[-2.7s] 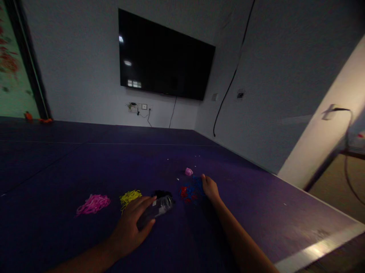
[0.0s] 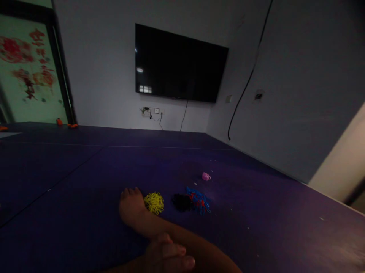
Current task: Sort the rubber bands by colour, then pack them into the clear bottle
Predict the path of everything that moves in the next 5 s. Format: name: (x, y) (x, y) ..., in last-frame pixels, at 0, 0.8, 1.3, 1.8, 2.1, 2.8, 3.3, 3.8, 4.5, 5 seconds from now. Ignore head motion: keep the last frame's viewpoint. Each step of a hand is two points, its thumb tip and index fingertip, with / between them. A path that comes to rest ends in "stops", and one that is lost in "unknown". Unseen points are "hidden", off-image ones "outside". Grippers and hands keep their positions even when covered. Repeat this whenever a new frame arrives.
clear plastic bottle: hidden hidden hidden (170, 211) (183, 233) (181, 221) (165, 192) (163, 195) (160, 191) (161, 189)
pink rubber bands: (122, 204) (122, 204) (174, 189) (173, 185) (176, 186) (176, 186) (176, 186) (176, 187) (174, 192) (174, 192)
yellow rubber bands: (154, 202) (154, 202) (154, 202) (154, 202) (154, 202) (154, 202) (154, 202) (177, 193) stops
black rubber bands: (182, 202) (182, 202) (182, 202) (182, 202) (182, 202) (182, 202) (186, 195) (185, 193) (184, 198) (184, 198)
blue and red rubber bands: (198, 200) (198, 200) (198, 200) (198, 200) (198, 200) (193, 195) (190, 192) (190, 189) (192, 195) (192, 195)
left hand: outside (182, 265)/(191, 265) (181, 265)/(192, 265) (171, 220)/(169, 202) (173, 238)/(178, 217) (173, 227)/(178, 209) (160, 198)/(164, 186) (162, 199)/(164, 187) (160, 196)/(159, 184) (164, 197)/(161, 184)
right hand: (121, 205)/(121, 197) (127, 214)/(125, 199) (157, 196)/(159, 188) (170, 208)/(163, 200) (156, 207)/(149, 200) (193, 191)/(194, 184) (187, 173)/(183, 170) (179, 197)/(183, 188) (179, 197)/(177, 191) (180, 187)/(176, 184)

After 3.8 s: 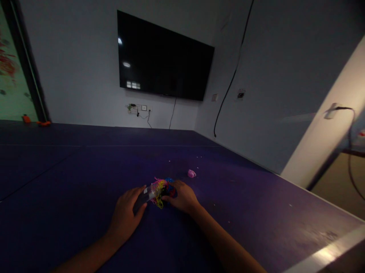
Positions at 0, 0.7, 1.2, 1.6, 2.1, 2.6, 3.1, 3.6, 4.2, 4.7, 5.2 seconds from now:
right hand: (163, 197)/(168, 187) (163, 197)/(162, 190) (165, 186)/(161, 184) (165, 177)/(162, 176) (160, 176)/(156, 173) (161, 176)/(156, 174) (156, 177)/(151, 174) (156, 180)/(153, 179) (155, 178)/(147, 170) (155, 178)/(148, 166) (156, 176)/(150, 170)

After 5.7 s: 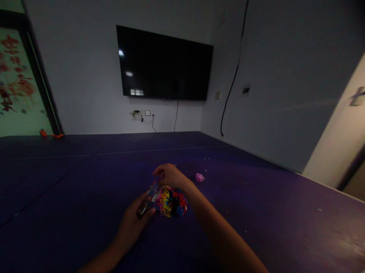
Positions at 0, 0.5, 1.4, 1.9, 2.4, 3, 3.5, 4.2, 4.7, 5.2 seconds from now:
clear plastic bottle: (148, 201) (148, 203) (141, 191) (134, 191) (137, 191) (144, 195) (145, 196) (147, 198) (148, 198) (147, 201)
left hand: (154, 209)/(150, 193) (154, 211)/(151, 195) (145, 200)/(140, 189) (139, 200)/(132, 188) (142, 200)/(134, 188) (148, 204)/(142, 191) (147, 203)/(143, 191) (150, 205)/(147, 192) (152, 205)/(149, 191) (152, 206)/(150, 192)
right hand: (159, 186)/(153, 177) (158, 193)/(149, 184) (160, 173)/(152, 170) (142, 207)/(137, 202) (161, 187)/(158, 186) (161, 202)/(158, 193) (165, 192)/(159, 190) (163, 176)/(159, 176) (159, 181)/(155, 179) (158, 186)/(154, 181)

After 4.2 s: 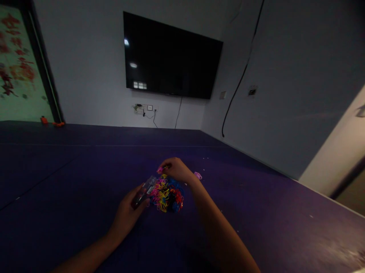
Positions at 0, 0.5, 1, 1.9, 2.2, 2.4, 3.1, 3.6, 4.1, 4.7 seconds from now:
right hand: (162, 172)/(158, 172) (158, 177)/(154, 174) (156, 181)/(153, 176) (160, 181)/(154, 179) (159, 182)/(154, 177) (157, 182)/(152, 178) (158, 178)/(153, 170) (157, 178)/(155, 171) (157, 174)/(154, 167) (160, 168)/(154, 164)

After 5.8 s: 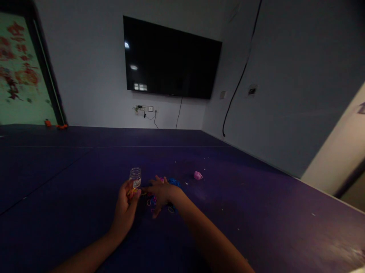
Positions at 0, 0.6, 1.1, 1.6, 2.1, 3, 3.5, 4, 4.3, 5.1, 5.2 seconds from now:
clear plastic bottle: (135, 183) (137, 183) (139, 183) (140, 183) (141, 184) (146, 191) stops
blue and red rubber bands: (175, 184) (175, 184) (180, 202) (179, 199) stops
left hand: (139, 190)/(132, 180) (141, 191)/(136, 181) (141, 191)/(136, 181) (142, 192)/(137, 182) (143, 193)/(139, 182) (149, 198)/(147, 186) stops
right hand: (155, 219)/(141, 189) (167, 201)/(156, 176) (178, 204)/(168, 192) (166, 183)/(160, 181) (157, 202)/(152, 193) (160, 177)/(157, 173) (158, 181)/(153, 176) (157, 181)/(154, 172) (158, 181)/(154, 171) (160, 177)/(154, 171) (160, 178)/(154, 171)

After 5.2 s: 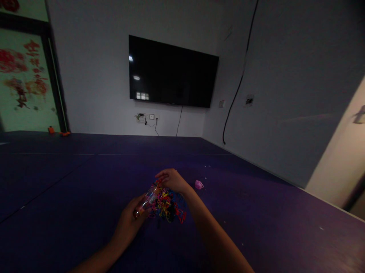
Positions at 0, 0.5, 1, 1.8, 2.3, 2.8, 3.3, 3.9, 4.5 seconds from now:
clear plastic bottle: (147, 202) (147, 201) (146, 202) (147, 201) (147, 202) (146, 200) (131, 193) (141, 194) (141, 194)
blue and red rubber bands: (180, 209) (180, 209) (180, 209) (180, 209) (180, 209) (180, 209) (180, 209) (169, 193) (174, 199)
left hand: (150, 208)/(149, 197) (149, 208)/(149, 197) (149, 208)/(149, 196) (149, 208)/(149, 196) (150, 209)/(150, 195) (149, 206)/(147, 195) (137, 201)/(130, 191) (142, 204)/(139, 193) (143, 204)/(140, 194)
right hand: (160, 188)/(154, 180) (159, 188)/(154, 181) (159, 189)/(156, 183) (160, 186)/(158, 180) (163, 179)/(160, 176) (162, 173)/(157, 172) (159, 181)/(156, 185) (163, 197)/(159, 204) (174, 191)/(178, 216)

